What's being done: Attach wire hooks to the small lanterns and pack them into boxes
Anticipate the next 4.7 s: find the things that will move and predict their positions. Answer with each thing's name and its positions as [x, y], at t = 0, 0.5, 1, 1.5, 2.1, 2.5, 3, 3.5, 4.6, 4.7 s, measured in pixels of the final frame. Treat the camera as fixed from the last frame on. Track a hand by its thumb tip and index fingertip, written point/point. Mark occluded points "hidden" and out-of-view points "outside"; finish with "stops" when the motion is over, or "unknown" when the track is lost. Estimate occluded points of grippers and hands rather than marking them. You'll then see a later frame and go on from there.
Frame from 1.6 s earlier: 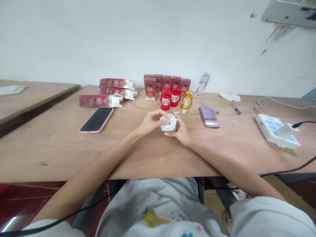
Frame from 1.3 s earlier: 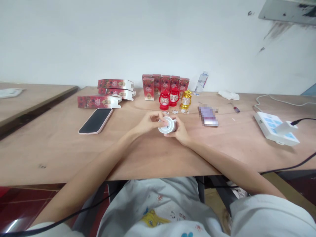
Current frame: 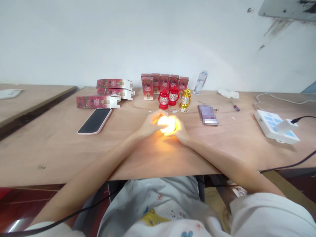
white mini lantern: [168, 124] [167, 122] [168, 120] [168, 120] [168, 121] [168, 121] [168, 121] [170, 119] stops
left hand: [171, 126]/[166, 120] [163, 119]/[163, 112] [148, 116]/[151, 113] [147, 115]/[148, 111] [148, 116]/[149, 115] [147, 116]/[153, 113] [151, 110]/[151, 111] [164, 117]/[165, 118] [164, 123]/[170, 120] [165, 122]/[170, 120]
right hand: [163, 134]/[167, 121] [163, 133]/[168, 118] [164, 129]/[170, 116] [164, 130]/[170, 117] [163, 132]/[169, 118] [163, 132]/[169, 117] [163, 132]/[169, 118] [164, 128]/[171, 116] [166, 125]/[173, 116] [166, 125]/[173, 115]

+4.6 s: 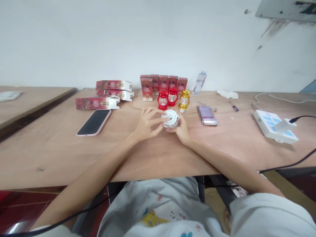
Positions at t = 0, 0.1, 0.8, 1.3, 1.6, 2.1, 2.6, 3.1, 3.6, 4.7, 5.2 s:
white mini lantern: [171, 119] [171, 119] [171, 115] [173, 114] [176, 114] [172, 119] [168, 121] [165, 125] [164, 126] stops
thin wire hook: hidden hidden hidden hidden hidden [149, 119] [146, 109] [149, 113] [149, 115] stops
left hand: [163, 123]/[169, 121] [164, 123]/[169, 120] [161, 115]/[159, 113] [159, 121]/[163, 117] [153, 119]/[155, 115] [146, 118]/[146, 118] [147, 103]/[145, 107] [149, 106]/[149, 108] [149, 108]/[150, 110] [150, 114]/[153, 117] [148, 105]/[147, 107]
right hand: [165, 126]/[172, 116] [165, 126]/[172, 116] [169, 120]/[179, 113] [172, 117]/[179, 112] [179, 112]/[181, 108] [179, 111]/[174, 112] [171, 116]/[172, 121] [167, 119]/[167, 124] [166, 120]/[167, 125] [164, 124]/[167, 126] [162, 125]/[166, 124]

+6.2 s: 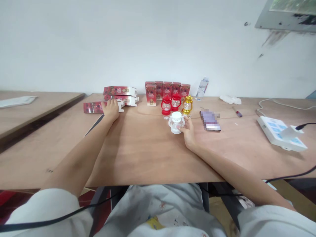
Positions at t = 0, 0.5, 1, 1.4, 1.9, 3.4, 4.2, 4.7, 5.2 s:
white mini lantern: [176, 122] [178, 121] [178, 121] [178, 121] [178, 121] [178, 121] [178, 121] [178, 123] [179, 112]
red printed lantern box: [103, 107] [132, 100] [146, 124] [143, 131] [142, 132] [146, 136] [158, 124] [153, 122] [154, 126]
left hand: [119, 108]/[117, 101] [143, 114]/[139, 95] [153, 137]/[153, 132] [156, 142]/[158, 136] [157, 144]/[154, 137] [159, 144]/[159, 142] [157, 139]/[149, 118] [154, 132]/[140, 109] [158, 136]/[147, 111]
right hand: [177, 125]/[182, 117] [175, 139]/[175, 126] [169, 143]/[160, 136] [169, 136]/[163, 131] [165, 136]/[162, 128] [163, 141]/[165, 137] [161, 144]/[157, 139] [167, 136]/[159, 127] [175, 118]/[183, 97]

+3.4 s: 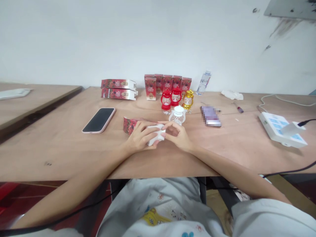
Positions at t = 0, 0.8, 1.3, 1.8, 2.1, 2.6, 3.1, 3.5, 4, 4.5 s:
white mini lantern: [178, 115] [178, 115] [178, 117] [179, 106] [156, 103] [157, 102] [153, 104] [151, 107] [153, 111] [155, 115]
red printed lantern box: [144, 130] [157, 118] [151, 116] [153, 120] [155, 127] [153, 122] stops
left hand: [159, 140]/[158, 137] [156, 134]/[148, 112] [153, 127]/[138, 103] [157, 131]/[146, 105] [159, 131]/[150, 108] [159, 131]/[143, 109] [158, 130]/[143, 108] [158, 129]/[142, 106] [158, 130]/[142, 106] [156, 131]/[152, 108]
right hand: [162, 136]/[164, 132] [160, 139]/[156, 134] [166, 131]/[158, 122] [175, 113]/[184, 90] [156, 102]/[168, 67] [154, 109]/[157, 84] [159, 109]/[150, 100] [152, 111]/[148, 99] [154, 111]/[146, 101] [166, 102]/[157, 96]

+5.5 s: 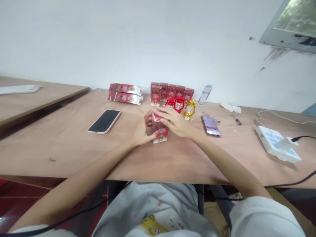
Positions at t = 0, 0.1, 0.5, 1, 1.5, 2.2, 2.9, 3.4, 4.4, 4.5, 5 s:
red printed lantern box: [160, 128] [160, 128] [160, 128] [160, 127] [160, 128] [159, 128] [166, 111] [170, 86] [166, 97] stops
red mini lantern: [170, 104] [170, 104] [170, 104] [170, 104] [170, 104] [170, 104] [170, 104] [170, 104] [163, 103] [163, 97] [192, 109]
left hand: [159, 133]/[153, 110] [159, 133]/[153, 110] [159, 132]/[154, 109] [158, 132]/[153, 109] [159, 134]/[155, 110] [158, 131]/[154, 109] [160, 136]/[157, 123] [158, 135]/[157, 124] [158, 134]/[157, 125] [158, 134]/[157, 124] [174, 125]/[174, 117]
right hand: [161, 119]/[152, 112] [162, 118]/[153, 109] [159, 114]/[150, 109] [159, 118]/[151, 110] [163, 118]/[151, 113] [160, 119]/[153, 114] [166, 114]/[161, 90] [171, 86]/[172, 76] [169, 106]/[166, 102] [170, 103]/[172, 99] [188, 113]/[191, 113]

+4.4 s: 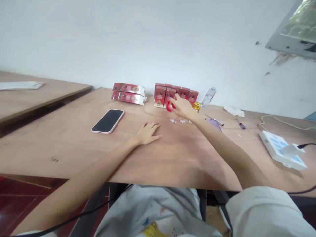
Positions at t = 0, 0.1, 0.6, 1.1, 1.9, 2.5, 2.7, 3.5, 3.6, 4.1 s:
red mini lantern: [171, 105] [174, 99] [204, 113] [196, 124] [190, 127] [188, 128] [188, 128] [187, 129] stops
small silver button batteries: [173, 121] [173, 121] [173, 121] [170, 130] [170, 129] [170, 129] [170, 129] hidden hidden hidden
left hand: [161, 136]/[160, 126] [161, 135]/[161, 126] [178, 127]/[178, 118] [169, 134]/[172, 127] [162, 127]/[162, 126] [160, 128]/[161, 127] [160, 127]/[159, 127] [163, 122]/[162, 122] [166, 121]/[165, 121] [174, 129]/[174, 129]
right hand: [174, 108]/[171, 104] [176, 104]/[177, 100] [194, 115]/[196, 115] [183, 128]/[188, 121] [175, 133]/[182, 121] [174, 136]/[180, 122] [174, 136]/[180, 122] [174, 135]/[179, 124] stops

